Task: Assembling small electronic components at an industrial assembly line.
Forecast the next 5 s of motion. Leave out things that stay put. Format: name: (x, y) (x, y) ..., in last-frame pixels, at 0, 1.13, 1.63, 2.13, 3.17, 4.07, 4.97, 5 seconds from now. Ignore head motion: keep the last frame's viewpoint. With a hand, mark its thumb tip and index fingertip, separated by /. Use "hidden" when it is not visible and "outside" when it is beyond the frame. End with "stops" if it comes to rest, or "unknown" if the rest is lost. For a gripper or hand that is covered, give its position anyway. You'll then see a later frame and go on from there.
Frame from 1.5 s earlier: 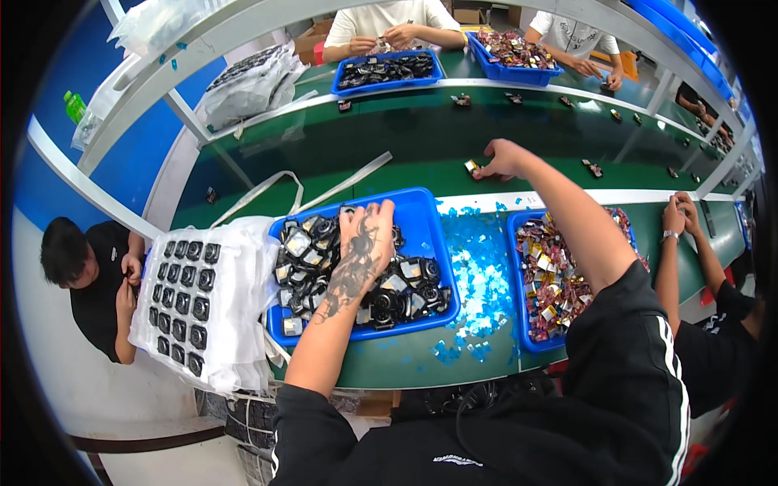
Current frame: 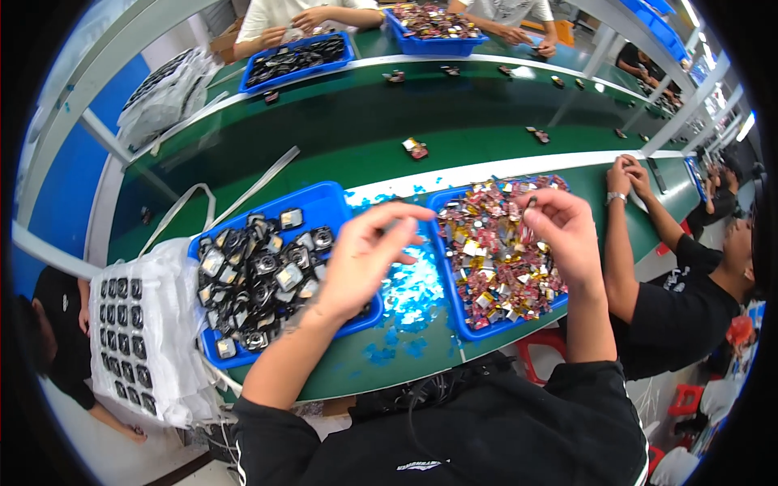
black watch casing: hidden (425, 250) (403, 224) (415, 227) (431, 228) (430, 241) stops
red circuit board with battery: (532, 204) (457, 257) (443, 243) (420, 257) (459, 242) (454, 264) (431, 258) (429, 259)
left hand: (413, 226)/(422, 206) (435, 264)/(436, 254) (426, 249)/(427, 240) (421, 245)/(425, 201) (428, 252)/(432, 205) (435, 272)/(441, 250) (440, 269)/(430, 216) (440, 268)/(431, 216)
right hand: (522, 217)/(518, 205) (449, 243)/(444, 254) (441, 242)/(434, 229) (435, 239)/(429, 223) (432, 236)/(456, 230) (461, 256)/(464, 251) (446, 253)/(461, 222) (447, 252)/(461, 221)

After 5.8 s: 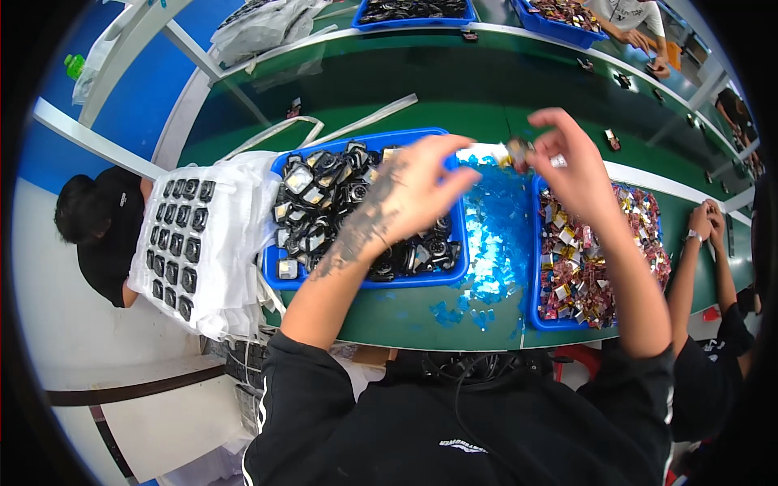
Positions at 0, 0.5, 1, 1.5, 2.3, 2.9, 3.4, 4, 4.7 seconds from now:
black watch casing: (519, 151) (500, 117) (556, 123) stops
red circuit board with battery: (517, 160) (500, 121) (555, 127) stops
black watch casing: hidden hidden hidden (458, 165) (524, 211) (514, 210) (532, 225) (543, 211) (546, 202)
red circuit board with battery: hidden hidden hidden hidden (549, 237) (541, 227) (549, 216) (558, 203) (544, 236)
left hand: (458, 178)/(459, 138) (399, 171)/(392, 154) (379, 170)/(379, 155) (449, 151)/(448, 155) (537, 244)/(537, 231) (530, 229)/(534, 224) (498, 231)/(506, 182) (519, 216)/(525, 183) (523, 230)/(533, 188)
right hand: (526, 157)/(528, 125) (499, 128)/(510, 111) (590, 151)/(587, 146) (610, 187)/(611, 183) (552, 229)/(557, 225) (542, 231)/(538, 212) (524, 246)/(521, 234) (548, 227)/(548, 207) (541, 222)/(545, 213)

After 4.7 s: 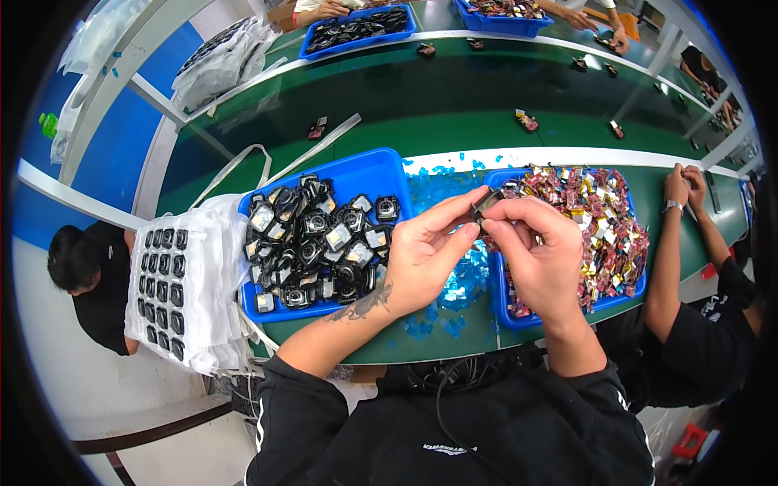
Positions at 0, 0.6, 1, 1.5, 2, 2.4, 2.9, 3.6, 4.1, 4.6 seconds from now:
black watch casing: (487, 204) (490, 213) (469, 196) (486, 217) (482, 216) (487, 215) (477, 110) (509, 127) stops
red circuit board with battery: (490, 238) (482, 232) (478, 228) (496, 239) (492, 233) (489, 234) (477, 122) (509, 131) stops
black watch casing: hidden hidden hidden hidden hidden hidden hidden (436, 178) (464, 231) (454, 218)
left hand: (475, 234)/(482, 191) (473, 234)/(483, 197) (460, 211)/(460, 173) (472, 245)/(487, 227) (480, 241)/(490, 207) (478, 240)/(492, 209) (399, 201)/(393, 176) (425, 200)/(425, 193) (464, 236)/(474, 221) (467, 229)/(480, 208)
right hand: (492, 224)/(494, 214) (489, 225)/(517, 222) (495, 246)/(499, 221) (509, 234)/(511, 232) (496, 236)/(510, 213) (490, 233)/(510, 205) (484, 121)/(484, 98) (455, 159)/(456, 169) (531, 214)/(531, 202) (612, 221)/(613, 214)

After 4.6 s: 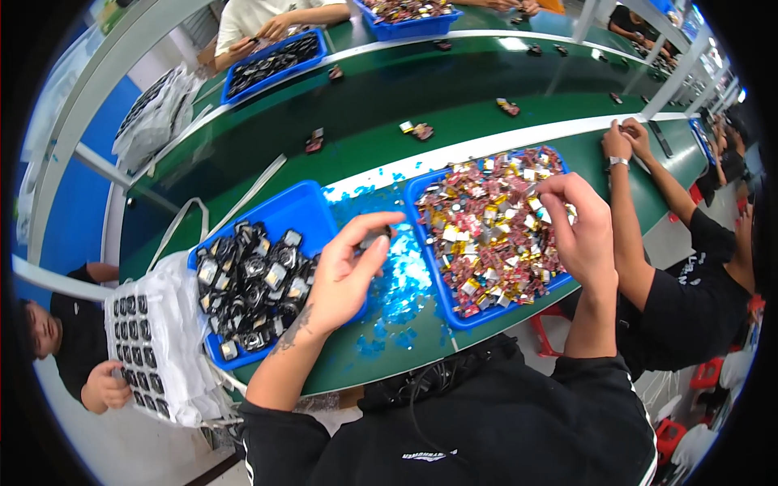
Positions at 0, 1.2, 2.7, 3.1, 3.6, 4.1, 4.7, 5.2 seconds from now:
black watch casing: (374, 237) (361, 234) (378, 216) (380, 217) (393, 229) (374, 219) (373, 234) (387, 242)
red circuit board with battery: (539, 194) (405, 253) (391, 256) (391, 257) (398, 269) (390, 246) (402, 260) (408, 255)
left hand: (389, 244)/(400, 220) (406, 263)/(399, 253) (386, 240)/(387, 196) (388, 243)/(389, 199) (392, 255)/(398, 207) (384, 247)/(397, 213) (392, 263)/(398, 240) (406, 266)/(412, 251)
right hand: (547, 200)/(546, 193) (421, 232)/(421, 239) (399, 228)/(394, 220) (399, 228)/(394, 220) (394, 239)/(430, 224) (412, 243)/(413, 230) (420, 243)/(421, 241) (428, 241)/(428, 243)

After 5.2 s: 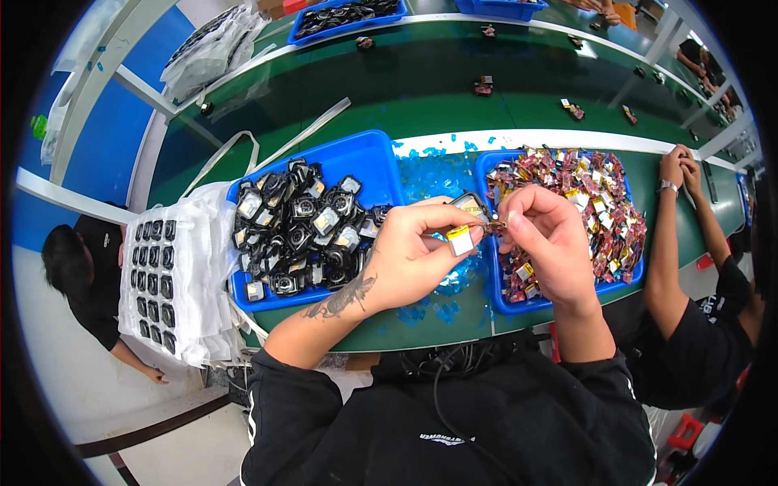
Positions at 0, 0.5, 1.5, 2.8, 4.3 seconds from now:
black watch casing: (469, 209) (475, 202) (449, 148) (499, 104) (499, 104)
red circuit board with battery: (489, 227) (480, 221) (447, 164) (499, 109) (499, 109)
left hand: (476, 239)/(484, 225) (478, 232)/(484, 176) (448, 189)/(438, 135) (458, 212)/(457, 197) (496, 261)/(501, 235)
right hand: (507, 217)/(504, 220) (497, 218)/(508, 190) (476, 151)/(468, 111) (474, 209)/(478, 204) (519, 243)/(518, 233)

